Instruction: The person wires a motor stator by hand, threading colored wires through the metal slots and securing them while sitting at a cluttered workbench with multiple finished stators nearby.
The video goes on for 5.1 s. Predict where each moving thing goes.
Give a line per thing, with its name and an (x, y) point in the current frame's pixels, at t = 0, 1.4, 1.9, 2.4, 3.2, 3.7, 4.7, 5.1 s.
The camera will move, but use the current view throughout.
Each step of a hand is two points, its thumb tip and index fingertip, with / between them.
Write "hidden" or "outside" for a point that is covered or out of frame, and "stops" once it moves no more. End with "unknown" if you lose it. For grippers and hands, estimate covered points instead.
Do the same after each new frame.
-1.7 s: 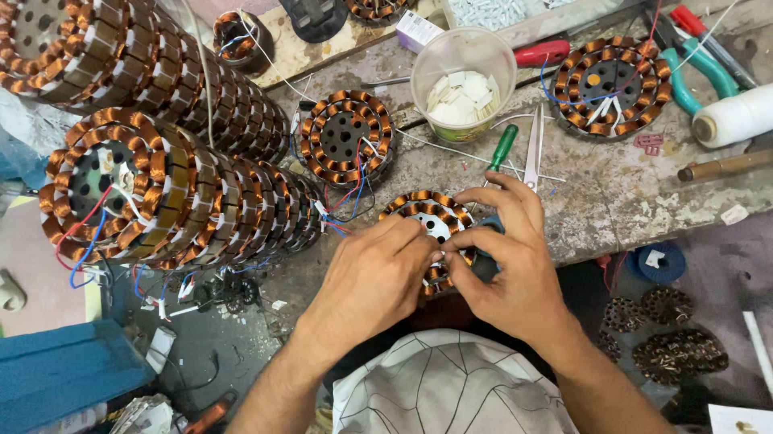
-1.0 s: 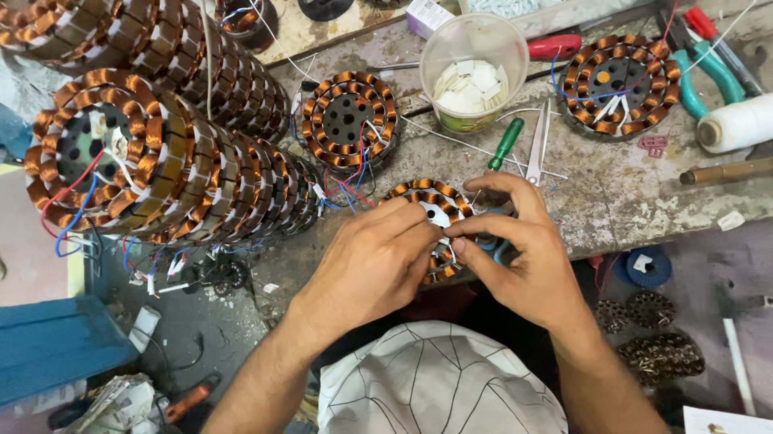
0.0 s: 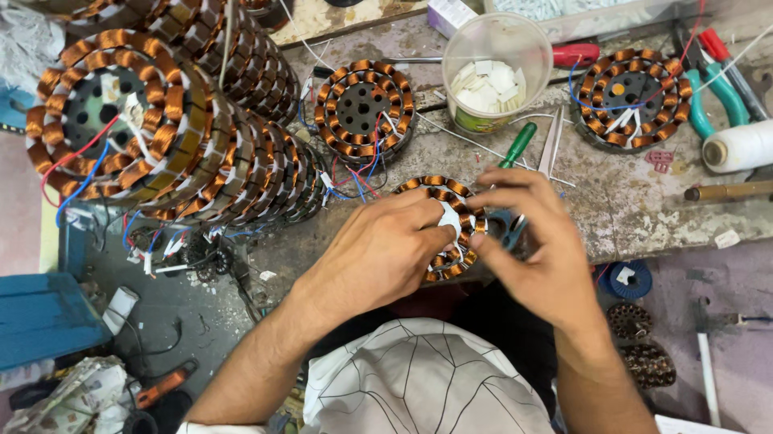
left hand: (433, 251)/(439, 246) (418, 279)/(422, 261) (414, 272)/(424, 255) (422, 276)/(430, 257) (410, 289)/(423, 264) (424, 300)/(426, 275) (411, 291)/(419, 278) (420, 284)/(422, 266)
right hand: (471, 244)/(472, 208) (452, 266)/(446, 250) (450, 264)/(447, 250) (456, 292)/(452, 272) (447, 276)/(452, 264) (446, 268)/(453, 262) (440, 278)/(447, 267) (443, 279)/(447, 264)

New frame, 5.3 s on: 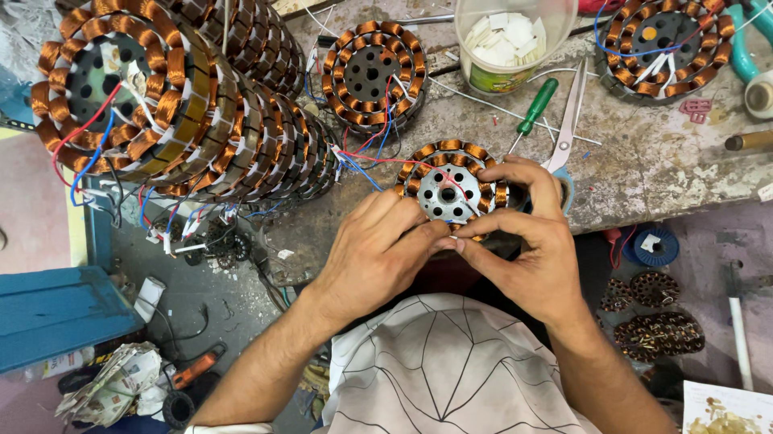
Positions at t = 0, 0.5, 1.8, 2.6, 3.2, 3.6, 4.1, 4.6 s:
copper-wound stator with silver hub: (448, 193) (450, 195) (468, 191) stops
red, blue and black lead wires: (384, 165) (384, 165) (453, 231) (494, 220) (493, 228) (490, 222) (480, 204) (473, 185)
left hand: (443, 248)/(442, 228) (447, 266)/(455, 236) (437, 238)/(438, 195) (497, 257)/(478, 191) (496, 226)/(489, 212) (488, 218)/(482, 207) (489, 225)/(475, 220) (485, 214)/(477, 200)
right hand: (458, 249)/(462, 230) (473, 252)/(506, 163) (493, 228)/(470, 169) (532, 229)/(535, 212) (530, 227)/(535, 201) (522, 222)/(534, 199) (523, 211)/(536, 195) (528, 212)/(525, 190)

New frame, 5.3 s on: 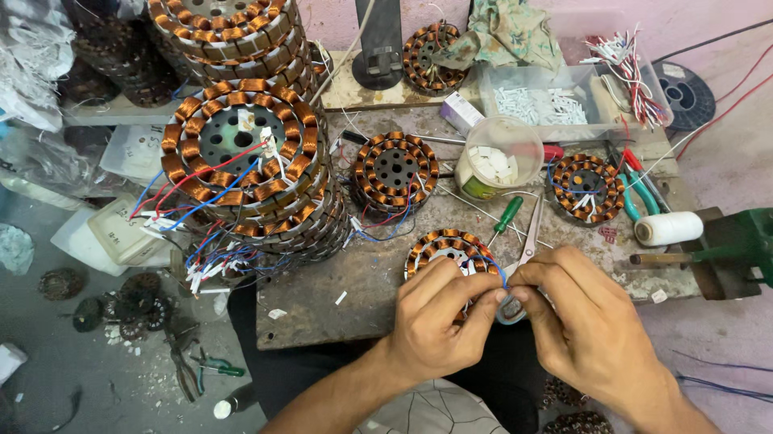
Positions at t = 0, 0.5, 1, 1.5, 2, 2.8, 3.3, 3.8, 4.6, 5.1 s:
red, blue and black lead wires: (498, 271) (504, 282) (507, 284) (510, 294) (492, 292) (511, 304) (512, 320) (493, 303) (464, 276) (461, 259)
left hand: (498, 291)/(493, 279) (502, 301)/(493, 290) (499, 295)/(498, 287) (501, 296)/(504, 283) (495, 293)/(494, 287) (505, 305)/(504, 294) (503, 324)/(499, 319) (500, 328)/(503, 305) (462, 284)/(467, 273) (457, 260)/(458, 228)
right hand: (518, 293)/(523, 276) (527, 301)/(527, 289) (522, 302)/(533, 280) (526, 297)/(526, 283) (512, 291)/(520, 280) (531, 317)/(530, 297) (528, 339)/(528, 322) (521, 326)/(525, 316) (610, 227)/(616, 224) (612, 237)/(612, 229)

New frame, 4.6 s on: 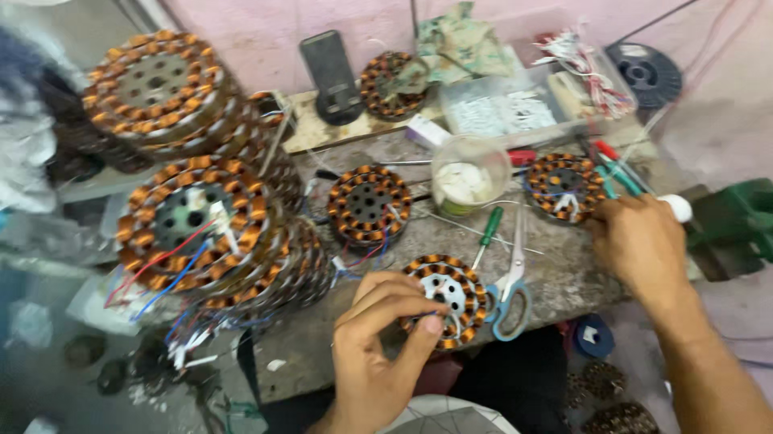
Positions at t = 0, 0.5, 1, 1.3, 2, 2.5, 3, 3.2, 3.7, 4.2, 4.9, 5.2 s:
red, blue and black lead wires: (435, 313) (427, 299) (431, 287) (444, 283) (452, 296) (457, 298) (457, 312) (461, 317) (462, 317) (464, 322) (467, 328) (462, 338)
left hand: (435, 321)/(438, 310) (422, 301)/(420, 267) (432, 292)/(427, 281) (444, 290)/(441, 270) (442, 300)/(433, 287) (447, 315)/(446, 293) (447, 308)/(447, 298) (448, 314)/(448, 305) (456, 323)/(450, 312) (452, 321)/(451, 324) (468, 329)/(463, 314) (465, 332)/(465, 323)
right hand: (591, 224)/(597, 219) (598, 230)/(596, 222) (599, 209)/(594, 207) (495, 296)/(489, 273) (482, 299)/(477, 282) (475, 303)/(476, 285) (472, 315)/(470, 298) (475, 314)/(473, 300) (476, 324)/(475, 305) (476, 339)/(471, 315) (483, 327)/(485, 308) (491, 333)/(485, 311)

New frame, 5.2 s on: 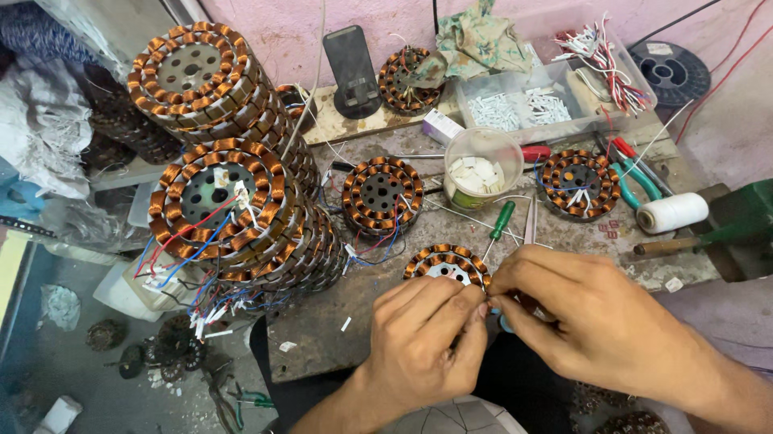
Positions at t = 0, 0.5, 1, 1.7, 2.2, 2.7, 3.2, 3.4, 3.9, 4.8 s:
red, blue and black lead wires: (473, 316) (443, 321) (454, 326) (490, 300) (493, 293) (490, 294) (486, 300) (486, 294) (478, 268) (456, 290)
left hand: (476, 308)/(477, 299) (480, 306)/(482, 295) (480, 317)/(478, 309) (469, 309)/(463, 300) (458, 290)/(462, 270) (468, 297)/(471, 276) (485, 319)/(493, 303) (479, 327)/(498, 301) (487, 283)/(473, 251) (463, 319)/(453, 300)
right hand: (503, 314)/(497, 292) (508, 313)/(502, 290) (512, 323)/(498, 302) (544, 282)/(530, 265) (524, 308)/(522, 280) (510, 301)/(508, 281) (507, 304)/(508, 285) (505, 315)/(503, 298) (501, 263)/(503, 246) (481, 276)/(471, 256)

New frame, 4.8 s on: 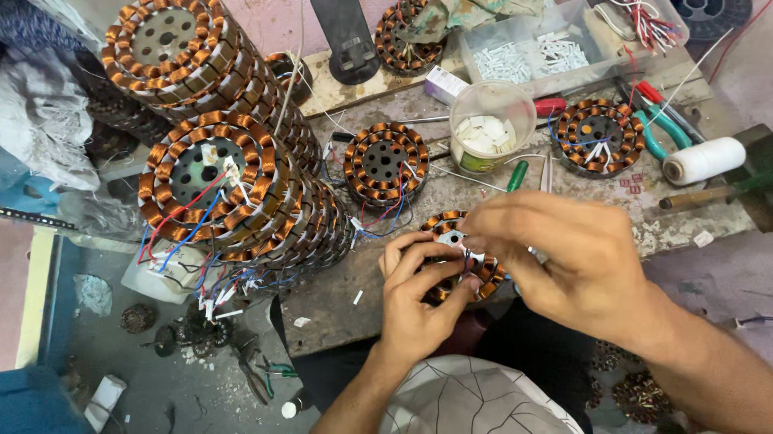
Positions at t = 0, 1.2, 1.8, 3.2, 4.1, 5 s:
red, blue and black lead wires: (466, 256) (497, 250) (488, 246) (478, 243) (476, 249) (460, 243)
left hand: (476, 284)/(465, 265) (464, 282)/(467, 270) (460, 282)/(464, 274) (465, 279)/(462, 270) (464, 276)/(461, 269) (470, 280)/(466, 262)
right hand: (490, 241)/(478, 221) (536, 262)/(523, 240) (509, 284)/(501, 271) (482, 266)/(488, 257) (490, 274)/(484, 258) (481, 281)/(475, 258)

